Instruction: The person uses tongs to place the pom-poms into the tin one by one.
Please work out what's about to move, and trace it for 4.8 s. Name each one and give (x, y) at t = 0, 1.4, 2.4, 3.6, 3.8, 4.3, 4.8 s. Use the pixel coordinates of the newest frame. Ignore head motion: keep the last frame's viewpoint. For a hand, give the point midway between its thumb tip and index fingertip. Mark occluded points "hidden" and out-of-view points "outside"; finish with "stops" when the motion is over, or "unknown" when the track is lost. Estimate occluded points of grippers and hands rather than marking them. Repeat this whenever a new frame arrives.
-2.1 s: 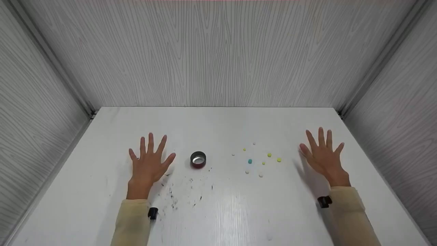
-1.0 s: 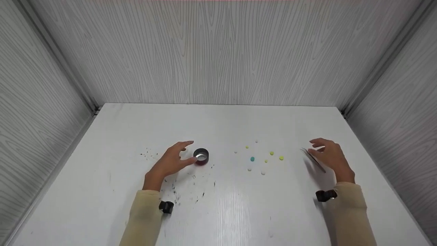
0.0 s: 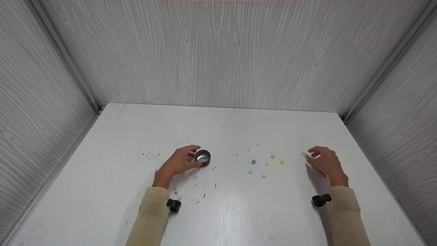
metal tweezers: (312, 161) (309, 159) (303, 154) (281, 155) (277, 154) (267, 157) (265, 159)
right hand: (305, 152) (306, 157) (300, 152) (276, 151) (273, 151) (264, 154) (263, 156)

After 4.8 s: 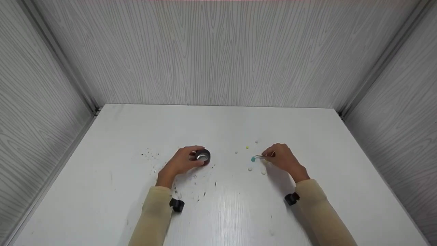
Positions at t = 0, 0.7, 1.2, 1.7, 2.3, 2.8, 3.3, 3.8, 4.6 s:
metal tweezers: (264, 156) (269, 158) (268, 157) (263, 154) (254, 151) (239, 148) (222, 150) (215, 154) (218, 153)
teal pom-pom: (253, 159) (259, 161) (258, 160) (252, 156) (244, 154) (229, 151) (212, 153) (205, 157) (203, 158)
right hand: (261, 153) (266, 156) (265, 154) (260, 151) (251, 148) (236, 145) (220, 147) (214, 150) (216, 150)

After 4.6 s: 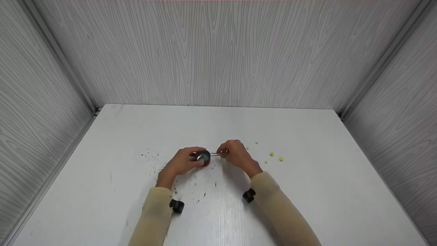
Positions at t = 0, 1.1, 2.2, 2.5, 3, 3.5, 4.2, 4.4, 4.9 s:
metal tweezers: (218, 154) (240, 152) (261, 159) (262, 161) stops
right hand: (216, 151) (236, 149) (257, 156) (258, 158) stops

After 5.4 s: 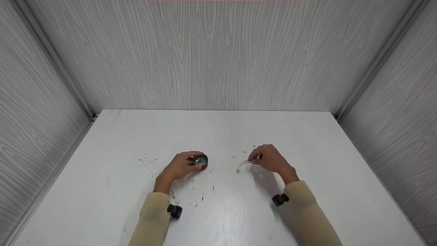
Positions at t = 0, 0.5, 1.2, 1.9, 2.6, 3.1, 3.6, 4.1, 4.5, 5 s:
metal tweezers: (251, 161) (229, 156) (216, 157) (221, 156) (245, 157) (260, 159) (267, 163) (272, 168) stops
white pom-pom: (240, 165) (218, 159) (204, 160) stops
right hand: (247, 158) (226, 153) (213, 154) (219, 153) (242, 154) (256, 157) (262, 161) (269, 165) stops

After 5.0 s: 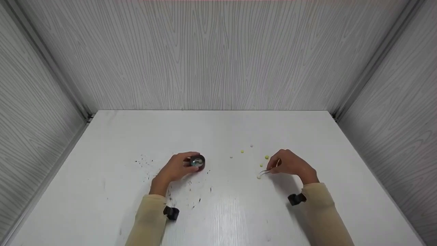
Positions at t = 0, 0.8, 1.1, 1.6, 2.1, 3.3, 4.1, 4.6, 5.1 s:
metal tweezers: (270, 170) (270, 169) (268, 166) (261, 163) (250, 160) (223, 156) (214, 156) (215, 158) (221, 155)
white pom-pom: (259, 177) (259, 175) (257, 170) (249, 168) (238, 165) (211, 160) (202, 159) (203, 161) hidden
right hand: (267, 168) (266, 168) (264, 165) (258, 161) (246, 158) (219, 153) (210, 153) (211, 155) (216, 153)

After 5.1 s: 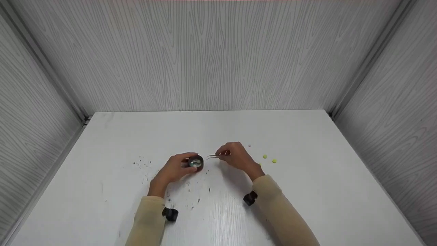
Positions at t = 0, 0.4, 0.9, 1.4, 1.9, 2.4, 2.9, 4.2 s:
metal tweezers: (219, 156) (230, 153) (247, 153) (257, 156) (263, 157) (268, 158) stops
right hand: (215, 153) (226, 150) (242, 151) (252, 154) (259, 155) (264, 157) stops

